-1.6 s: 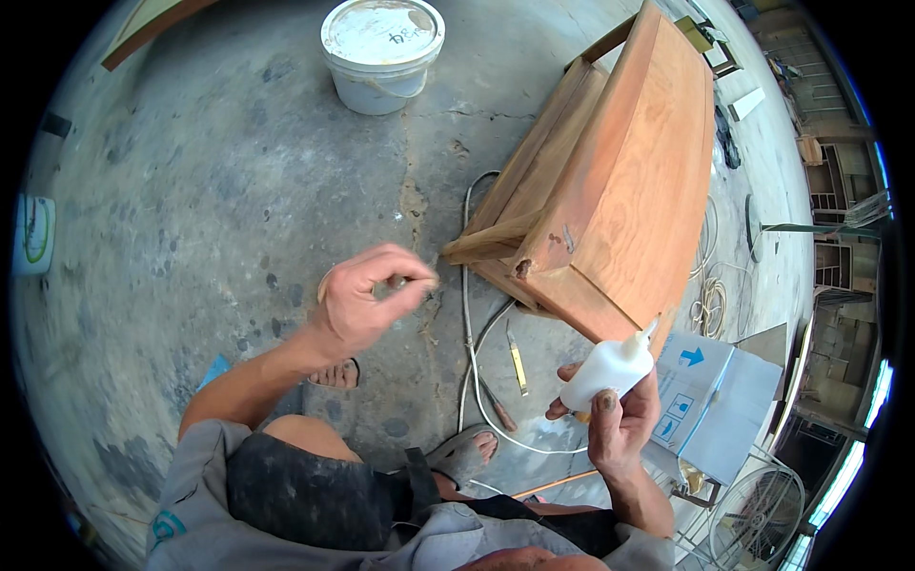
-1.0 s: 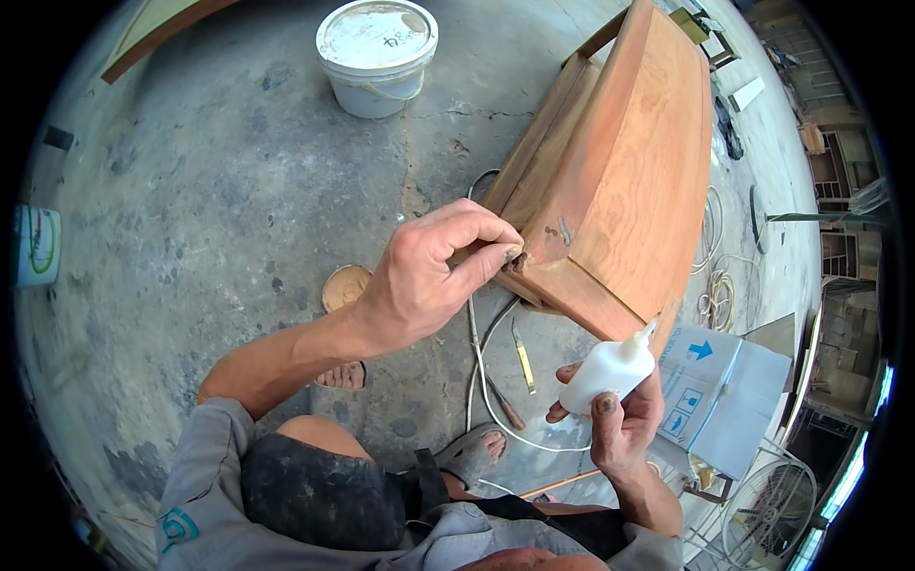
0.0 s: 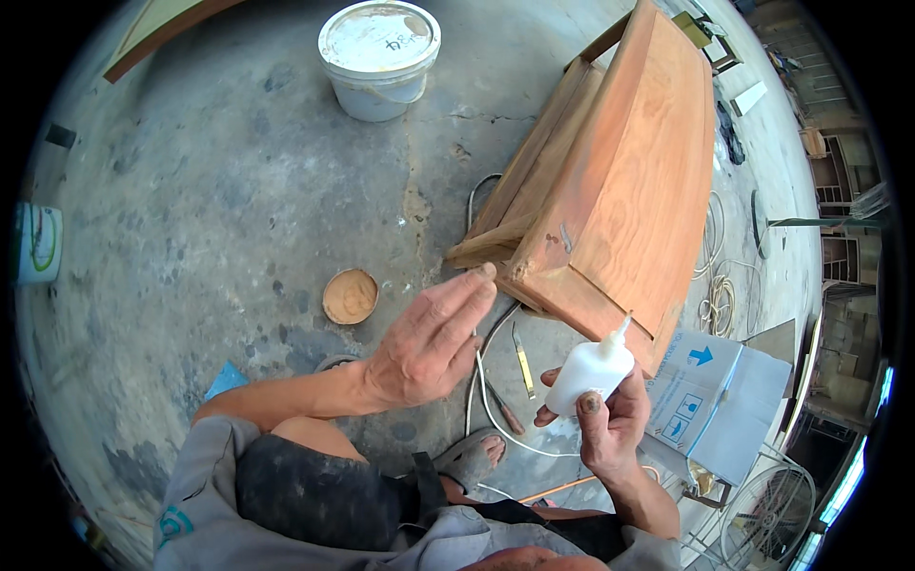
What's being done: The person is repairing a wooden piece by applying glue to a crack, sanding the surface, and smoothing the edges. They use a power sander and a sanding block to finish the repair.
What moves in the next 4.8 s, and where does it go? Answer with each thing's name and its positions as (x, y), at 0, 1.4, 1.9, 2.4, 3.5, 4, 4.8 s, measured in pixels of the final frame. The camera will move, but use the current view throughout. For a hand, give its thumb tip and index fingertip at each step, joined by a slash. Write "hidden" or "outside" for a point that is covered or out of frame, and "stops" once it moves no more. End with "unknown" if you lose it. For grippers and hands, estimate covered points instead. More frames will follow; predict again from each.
white glue bottle: (592, 374) (526, 357) (522, 361) (526, 361) (444, 361) (335, 281) (275, 218)
left hand: (474, 335)/(502, 284) (448, 349)/(470, 320) (448, 351)/(470, 323) (446, 309)/(467, 264) (436, 389)/(450, 352) (328, 293)/(319, 275) (272, 230)/(262, 214)
right hand: (583, 396)/(588, 361) (530, 365)/(520, 358) (527, 370)/(514, 361) (529, 370)/(516, 361) (454, 385)/(447, 358) (483, 427)/(491, 430) (491, 508)/(472, 501)

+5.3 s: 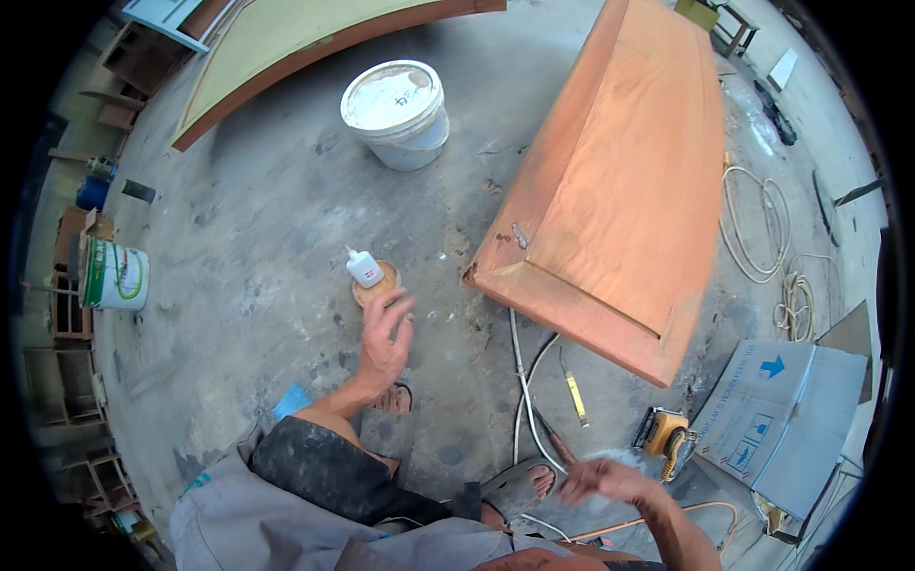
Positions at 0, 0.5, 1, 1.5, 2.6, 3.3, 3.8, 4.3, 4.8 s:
blue sandpaper sheet: hidden hidden hidden hidden hidden hidden hidden (827, 437) (862, 411)
cardboard box with blue arrow: (783, 417) (783, 417) (783, 417) (783, 417) (783, 417) (783, 417) (783, 417) (799, 439) (788, 446)
left hand: (405, 323)/(406, 303) (448, 345)/(440, 351) (448, 357)/(443, 364) (463, 368)/(462, 363) (471, 379)/(474, 376) (490, 449)/(497, 448) (459, 395)/(449, 401) (473, 435)/(467, 428) (487, 457)/(485, 448)
right hand: (574, 476)/(565, 489) (651, 340)/(651, 326) (638, 348)/(640, 337) (625, 353)/(628, 340) (533, 450)/(524, 419) (483, 484)/(485, 477) (756, 512)/(754, 502) (744, 456)/(755, 434) (827, 424)/(832, 420)

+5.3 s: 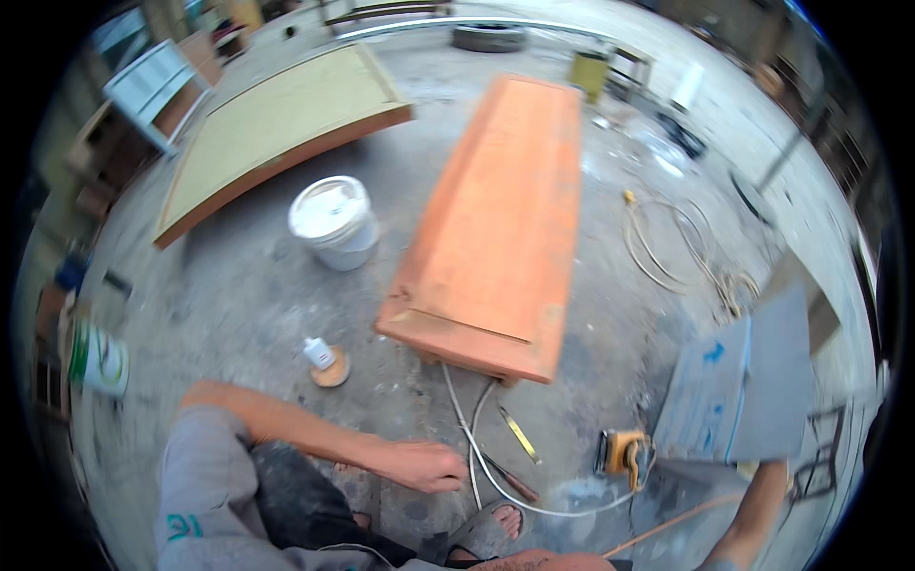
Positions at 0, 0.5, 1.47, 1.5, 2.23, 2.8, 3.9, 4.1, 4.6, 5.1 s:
blue sandpaper sheet: (836, 279) (849, 250) (400, 241) (400, 242) (388, 277) (388, 277) (377, 295) (382, 250) (391, 282) (395, 284)
left hand: (456, 490)/(448, 483) (475, 478)/(469, 476) (480, 506)/(477, 504) stops
right hand: (785, 388)/(788, 385) (866, 277)/(861, 266) (468, 286)/(423, 262) (466, 293)/(419, 271) (454, 328)/(407, 307) (456, 329)/(409, 303) (444, 359)/(393, 339) (453, 289)/(411, 267) (458, 335)/(414, 322) (450, 350)/(407, 331)

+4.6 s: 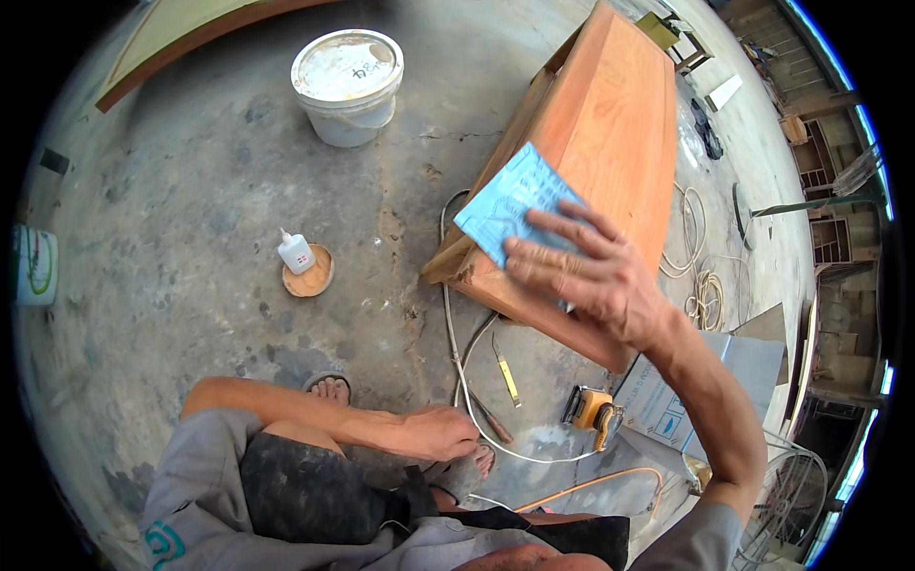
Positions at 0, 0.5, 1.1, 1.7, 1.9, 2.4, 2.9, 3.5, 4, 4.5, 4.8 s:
blue sandpaper sheet: (522, 211) (527, 216) (689, 256) (671, 344) stops
yellow-handled scraper knife: (508, 375) (508, 375) (508, 375) (497, 366) (508, 372) (689, 397) (617, 377) (561, 400) stops
left hand: (470, 450)/(459, 446) (473, 448)/(465, 445) (466, 442)/(457, 439) (460, 417)/(451, 416) (461, 374)/(457, 371) (489, 278)/(492, 217) (535, 331)/(532, 291) (527, 339)/(528, 320) (530, 340)/(529, 316) stops
right hand: (553, 294)/(516, 265) (541, 308)/(505, 273) (688, 277)/(694, 256) (496, 389)/(511, 373) (507, 387)/(515, 379) (684, 395)/(684, 375) (594, 430)/(608, 361) (528, 446)/(544, 382) (529, 450)/(550, 382) (528, 446)/(552, 379) (521, 452)/(545, 388)

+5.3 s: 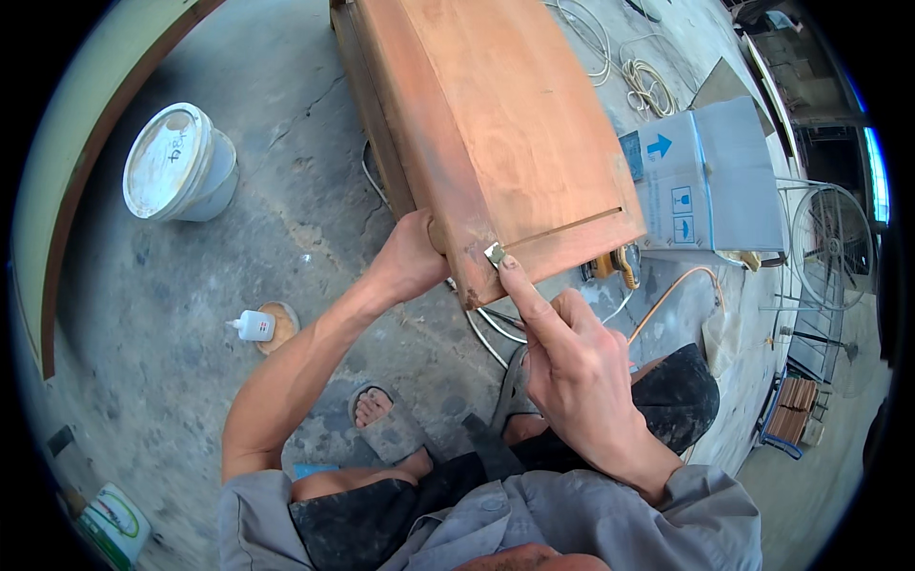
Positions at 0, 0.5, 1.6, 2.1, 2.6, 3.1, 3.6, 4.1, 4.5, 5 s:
yellow-handled scraper knife: (515, 277) (510, 261) (509, 265) (503, 267) (495, 242) (520, 303) (533, 337) stops
yellow and black power sander: (610, 264) (610, 264) (610, 264) (610, 264) (610, 264) (610, 264) (608, 254) (667, 201) (537, 73) (329, 79)
left hand: (482, 248)/(467, 224) (485, 252)/(471, 224) (485, 254)/(473, 225) (488, 251)/(475, 223) (475, 254)/(473, 232) (471, 257)/(463, 223) (463, 235)/(449, 194) (405, 173)/(393, 149) (409, 172)/(400, 147) (415, 171)/(417, 157)
right hand: (539, 337)/(509, 270) (541, 330)/(508, 259) (545, 331)/(505, 262) (532, 335)/(490, 265) (550, 294)/(500, 242) (585, 318)/(583, 300) (608, 266)/(622, 226) (676, 200)/(687, 169) (571, 41)/outside (346, 45)/outside

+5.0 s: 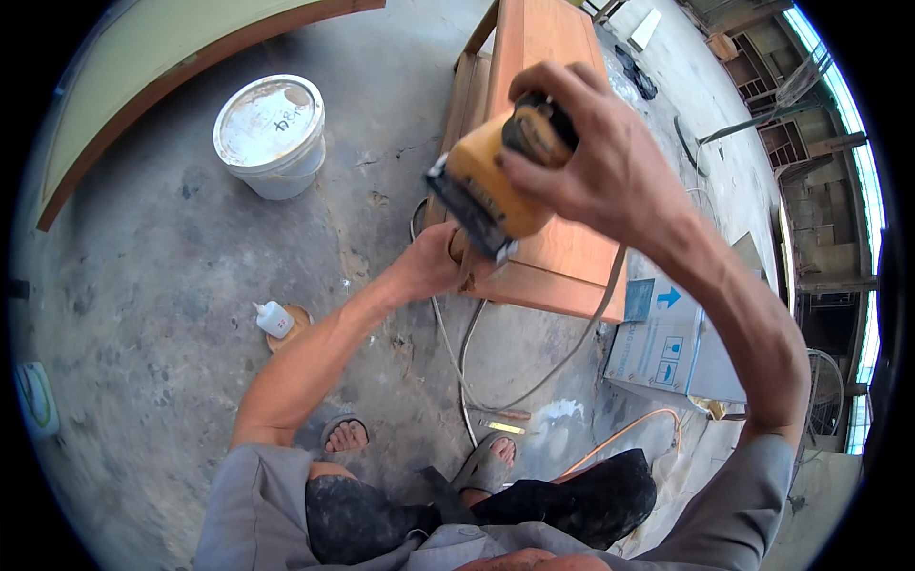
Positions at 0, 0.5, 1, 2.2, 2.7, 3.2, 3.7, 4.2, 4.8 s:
yellow and black power sander: (500, 174) (497, 176) (500, 162) (515, 169) (488, 229) (505, 215) (455, 193) (435, 224) (413, 276)
left hand: (483, 256)/(488, 244) (485, 253)/(485, 233) (488, 244)/(492, 226) (493, 258)/(496, 231) (495, 246)/(497, 219) (498, 254)/(507, 233) (471, 268)/(472, 253) (483, 271)/(491, 248) (470, 269)/(476, 233)
right hand: (519, 154)/(524, 97) (506, 159)/(521, 104) (512, 137)/(520, 81) (522, 146)/(535, 98) (506, 201)/(509, 141) (513, 199)/(522, 140) (410, 190)/(376, 142) (332, 228)/(312, 205) (307, 283)/(308, 252)

